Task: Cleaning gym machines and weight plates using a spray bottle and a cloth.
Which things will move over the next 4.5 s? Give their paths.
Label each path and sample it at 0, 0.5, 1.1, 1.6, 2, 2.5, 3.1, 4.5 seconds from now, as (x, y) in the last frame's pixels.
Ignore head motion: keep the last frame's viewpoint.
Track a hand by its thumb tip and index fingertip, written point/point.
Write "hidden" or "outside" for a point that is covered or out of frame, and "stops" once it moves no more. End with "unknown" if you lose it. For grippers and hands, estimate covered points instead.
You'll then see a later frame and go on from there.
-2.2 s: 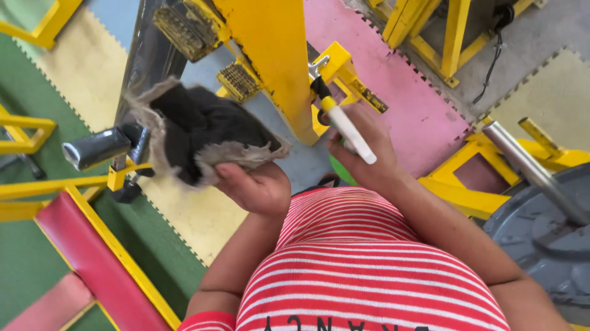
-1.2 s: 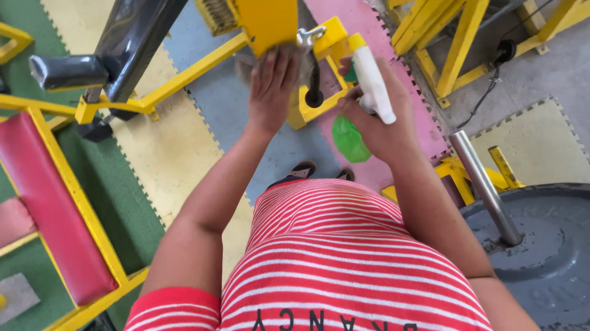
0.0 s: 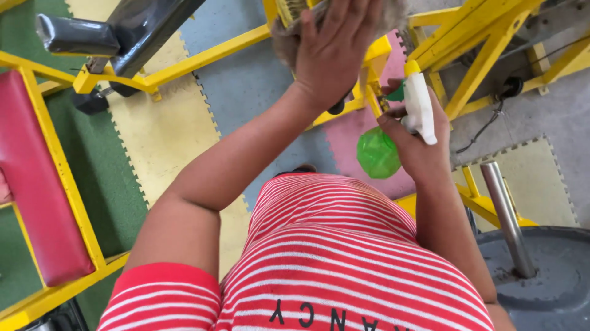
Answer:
grey and black cleaning cloth: (318, 26) (280, 95) (274, 75) (292, 94) (282, 88) (443, 116) (537, 210) (494, 152)
green spray bottle with white and yellow nozzle: (404, 118) (420, 125) (425, 145) (356, 160) (368, 168) (424, 237) (439, 255) (441, 261)
left hand: (350, 36)/outside (310, 105)/(325, 88) (272, 64)/(262, 39) (293, 56)/(302, 55) (277, 62)/(294, 68) (460, 107)/(470, 104) (534, 214)/(570, 216) (496, 187)/(523, 194)
right hand: (381, 119)/(396, 82) (398, 123)/(420, 85) (405, 139)/(428, 112) (342, 158)/(350, 131) (361, 168)/(375, 140) (424, 216)/(446, 216) (449, 235)/(463, 244) (438, 245)/(467, 246)

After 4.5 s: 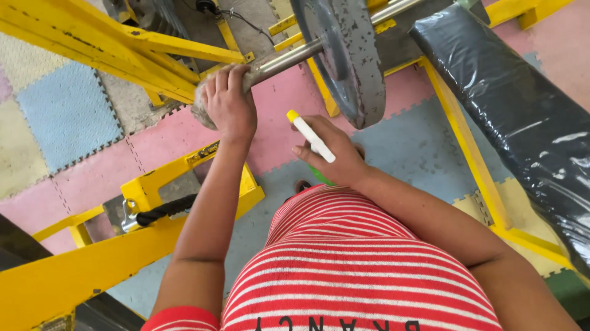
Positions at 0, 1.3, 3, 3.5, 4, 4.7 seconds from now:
grey and black cleaning cloth: (208, 99) (304, 16) hidden hidden (325, 39) (345, 96)
green spray bottle with white and yellow nozzle: (313, 145) (378, 71) (384, 46) (384, 55) (392, 65) (393, 70)
left hand: (247, 84)/(245, 66) (318, 48)/(314, 18) unknown
right hand: (295, 151)/(294, 123) (353, 95)/(381, 40) (352, 88)/outside (349, 97)/(368, 23) (356, 104)/(381, 36) (355, 99)/(384, 44)

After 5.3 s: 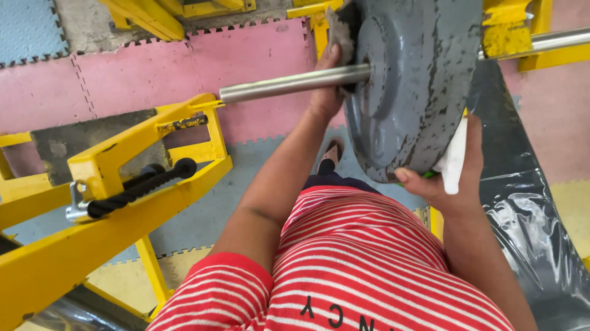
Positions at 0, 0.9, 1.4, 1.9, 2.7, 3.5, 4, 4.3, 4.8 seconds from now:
grey and black cleaning cloth: (341, 39) (349, 69) (385, 132) (384, 73) (370, 89) (342, 105) (372, 66) (377, 106) (352, 94)
green spray bottle with white and yellow nozzle: (452, 156) (454, 148) (453, 152) (442, 159) (434, 156) (444, 160) (440, 158) (441, 158) (444, 162)
left hand: (334, 47)/(346, 33) (352, 92)/(350, 75) (381, 163)/(387, 136) (390, 15)/(381, 13) (371, 138)/(376, 123) (337, 121)/(339, 100) (372, 35)/(372, 17) (377, 129)/(374, 98) (349, 75)/(348, 54)
right hand: (398, 175)/(449, 111) (400, 170)/(452, 100) (405, 169)/(449, 115) (397, 169)/(443, 125) (392, 169)/(436, 120) stops

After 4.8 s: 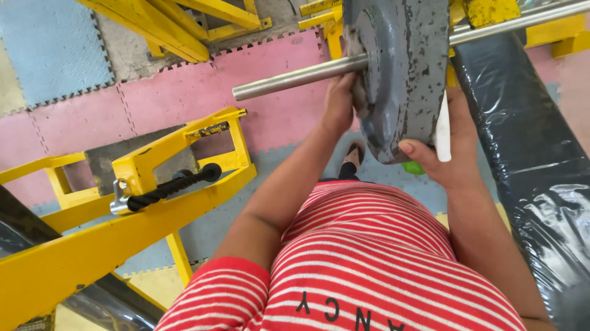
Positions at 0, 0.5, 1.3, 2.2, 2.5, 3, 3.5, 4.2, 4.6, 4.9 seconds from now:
grey and black cleaning cloth: (358, 87) (327, 86) (363, 25) (304, 77) (320, 71) (281, 79) (229, 81) (448, 44) (472, 33) (516, 27)
green spray bottle with white and yellow nozzle: (441, 133) (441, 129) (432, 130) (436, 138) (436, 141) (439, 139) (435, 164) outside outside outside
left hand: (353, 69)/(351, 50) (316, 78)/(324, 64) outside (314, 92)/(331, 68) (341, 82)/(367, 53) (287, 95)/(293, 61) (221, 102)/(185, 74) (451, 54)/(481, 31) (471, 52)/(501, 20) (515, 53)/(567, 8)
right hand: (399, 145)/(430, 92) (399, 146)/(431, 84) (391, 149)/(423, 89) (396, 139)/(439, 106) (394, 139)/(444, 110) (394, 138)/(454, 109) (404, 167)/(422, 134) outside outside outside

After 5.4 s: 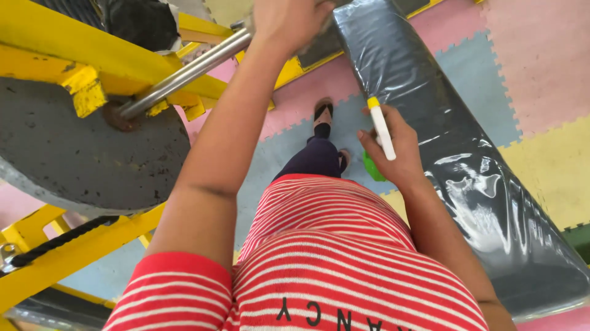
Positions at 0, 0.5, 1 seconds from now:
grey and black cleaning cloth: (318, 39) (213, 50) outside
green spray bottle with white and yellow nozzle: (379, 136) (367, 80) (407, 76)
left hand: (332, 8)/(317, 3) (229, 68)/(219, 33) outside
right hand: (360, 134)/(368, 110) (346, 81)/(357, 49) (385, 70)/(402, 43)

